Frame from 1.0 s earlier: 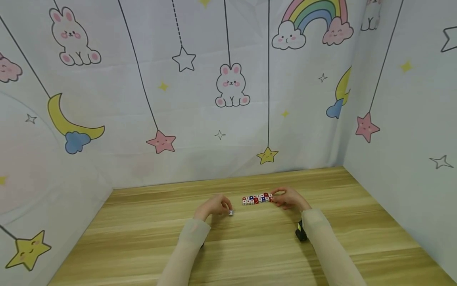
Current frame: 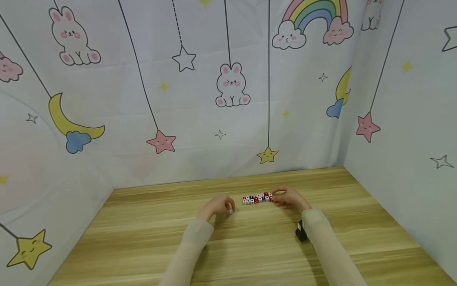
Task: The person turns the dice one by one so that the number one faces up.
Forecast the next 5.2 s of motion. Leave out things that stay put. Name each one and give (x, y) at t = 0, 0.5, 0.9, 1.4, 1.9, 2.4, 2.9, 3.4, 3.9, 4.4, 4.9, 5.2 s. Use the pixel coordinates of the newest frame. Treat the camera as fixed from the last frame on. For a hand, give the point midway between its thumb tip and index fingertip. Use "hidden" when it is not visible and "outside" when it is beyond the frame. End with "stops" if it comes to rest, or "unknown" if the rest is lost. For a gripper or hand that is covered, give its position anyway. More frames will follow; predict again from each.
left hand: (228, 211) (222, 206) (224, 207) (225, 207) (223, 203) (226, 207) (224, 206) (224, 207) (224, 205) stops

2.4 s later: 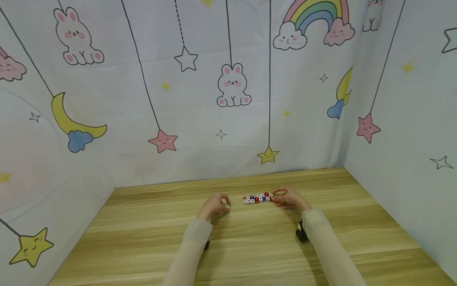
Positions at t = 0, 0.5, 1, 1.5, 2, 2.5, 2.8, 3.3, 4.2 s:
small white die: (228, 207) (227, 206) (227, 206) (227, 206) (227, 206) (226, 205) (229, 203) (238, 199) (241, 199)
left hand: (226, 207) (225, 205) (225, 206) (225, 205) (224, 204) (223, 204) (226, 203) (234, 199) (235, 198)

